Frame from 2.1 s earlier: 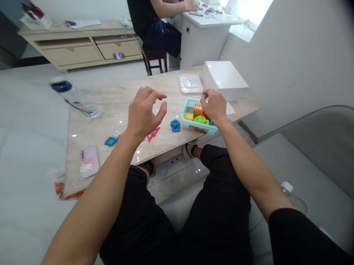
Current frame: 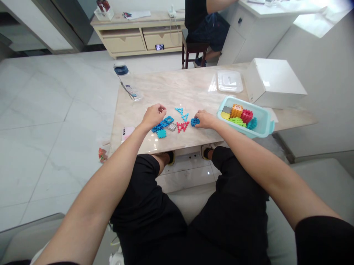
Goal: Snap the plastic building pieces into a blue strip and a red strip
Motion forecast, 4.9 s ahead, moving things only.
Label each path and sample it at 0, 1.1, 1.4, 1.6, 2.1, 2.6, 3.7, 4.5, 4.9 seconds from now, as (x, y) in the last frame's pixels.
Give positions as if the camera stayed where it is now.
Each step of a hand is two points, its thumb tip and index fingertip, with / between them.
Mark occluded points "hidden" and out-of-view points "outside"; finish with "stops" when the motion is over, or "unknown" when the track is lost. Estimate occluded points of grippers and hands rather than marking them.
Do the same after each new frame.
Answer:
blue square building piece: (195, 121) (180, 102) (182, 104) (178, 106) (166, 109) (167, 114) (175, 108) (183, 101) (178, 101)
blue square building piece: hidden (196, 123) (196, 123) (196, 123) (194, 122) (194, 122) (194, 127) (184, 102) (179, 101)
left hand: (165, 111)/(166, 111) (179, 97)/(184, 106) (183, 102)/(184, 107) (181, 103)/(179, 109) (176, 115)/(169, 114) (176, 118)/(167, 120) (178, 105)/(174, 110) (183, 98)/(180, 102) (180, 100)/(178, 105)
right hand: (196, 125)/(195, 119) (180, 113)/(179, 100) (184, 114)/(184, 101) (192, 118)/(194, 116) (194, 127)/(195, 120) (195, 125)/(193, 119) (194, 131)/(193, 126) (180, 100)/(181, 101) (178, 109)/(179, 95)

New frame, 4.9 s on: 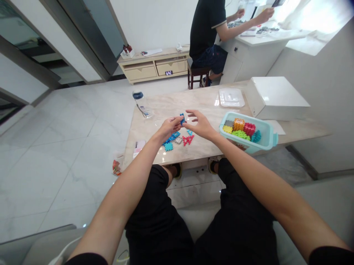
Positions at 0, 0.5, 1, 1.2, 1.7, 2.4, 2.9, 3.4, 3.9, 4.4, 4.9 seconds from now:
blue square building piece: (182, 119) (188, 125) (188, 125) (184, 123) (163, 115) (158, 121) (170, 123) (180, 127) (179, 126) (180, 126) (157, 123)
blue square building piece: (183, 119) (191, 125) (190, 125) (185, 123) hidden hidden hidden hidden hidden hidden hidden
blue square building piece: hidden hidden hidden hidden (176, 134) (173, 136) (179, 121) (183, 125) (181, 126) (182, 126) hidden
left hand: (185, 117)/(183, 121) (189, 124)/(192, 127) (189, 123)/(192, 127) (186, 120)/(187, 123) (163, 109)/(163, 115) (156, 113)/(158, 119) (172, 118)/(173, 124) (182, 124)/(182, 130) (181, 124)/(178, 131) (182, 122)/(182, 125) (159, 117)/(157, 122)
right hand: (183, 125)/(184, 113) (186, 132)/(185, 122) (186, 131)/(184, 121) (183, 131)/(183, 117) (187, 133)/(184, 132) (174, 138)/(173, 132) (178, 127)/(178, 118) (181, 130)/(179, 122) (177, 132)/(175, 121) (179, 131)/(176, 120) (178, 137)/(174, 133)

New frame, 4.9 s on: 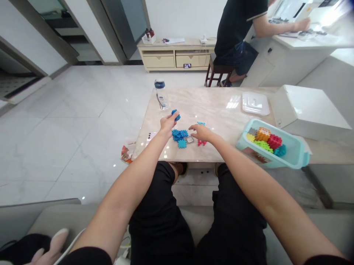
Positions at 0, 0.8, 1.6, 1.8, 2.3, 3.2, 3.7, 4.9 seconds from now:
blue square building piece: (176, 116) (173, 117) (198, 113) (203, 116) (204, 119) (201, 119) (205, 124) (205, 125)
blue square building piece: (184, 134) (191, 122) (217, 113) (215, 118) (210, 119) (206, 119) hidden hidden
left hand: (180, 110)/(176, 114) (176, 112)/(174, 116) (202, 111)/(199, 111) (210, 119)/(205, 114) (211, 120)/(207, 117) (206, 116)/(203, 120) (208, 121)/(204, 126) (208, 120)/(207, 126)
right hand: (193, 134)/(189, 130) (188, 124)/(190, 124) (213, 114)/(210, 113) (213, 114)/(206, 118) (209, 118)/(205, 116) (204, 122)/(203, 114) (198, 130)/(199, 116) (198, 131)/(198, 118)

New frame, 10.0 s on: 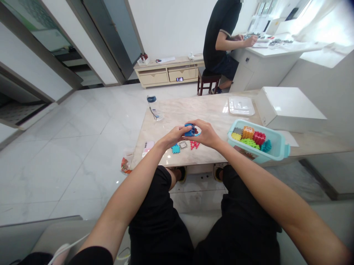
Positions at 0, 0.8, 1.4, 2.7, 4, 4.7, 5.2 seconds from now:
blue square building piece: (189, 130) (162, 128) (154, 130) (195, 127) stops
blue square building piece: hidden (170, 140) (167, 139) (197, 129) hidden hidden hidden
left hand: (192, 127)/(195, 132) (169, 125)/(167, 128) (158, 127)/(158, 130) (202, 132)/(197, 127) (200, 136)/(198, 123) (203, 136)/(201, 123) (203, 136)/(202, 124)
right hand: (184, 139)/(186, 125) (183, 127)/(182, 126) (167, 144)/(169, 137) (198, 122)/(195, 128) (193, 126)/(191, 129) stops

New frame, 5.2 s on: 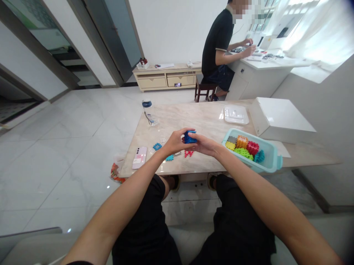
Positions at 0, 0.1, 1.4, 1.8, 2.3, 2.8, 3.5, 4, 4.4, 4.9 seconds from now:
blue square building piece: (190, 137) (189, 137) (149, 135) (149, 135) (148, 136) (149, 136) (150, 135) (177, 130) (187, 131) (188, 134)
blue square building piece: hidden hidden (162, 150) (161, 153) (160, 156) (160, 156) (165, 139) (181, 131) (193, 132) (190, 138)
left hand: (196, 145)/(196, 133) (196, 145)/(195, 133) (156, 135)/(153, 137) (155, 135)/(152, 137) (155, 136)/(151, 137) (156, 136)/(152, 137) (157, 134)/(155, 136) (185, 135)/(181, 128) (194, 136)/(189, 126) (194, 141)/(191, 128)
right hand: (186, 135)/(185, 139) (186, 135)/(184, 138) (163, 151)/(163, 147) (161, 148)/(161, 148) (160, 158)/(161, 152) (161, 155)/(159, 153) (162, 143)/(165, 141) (182, 127)/(181, 131) (193, 127)/(190, 130) (190, 129)/(188, 132)

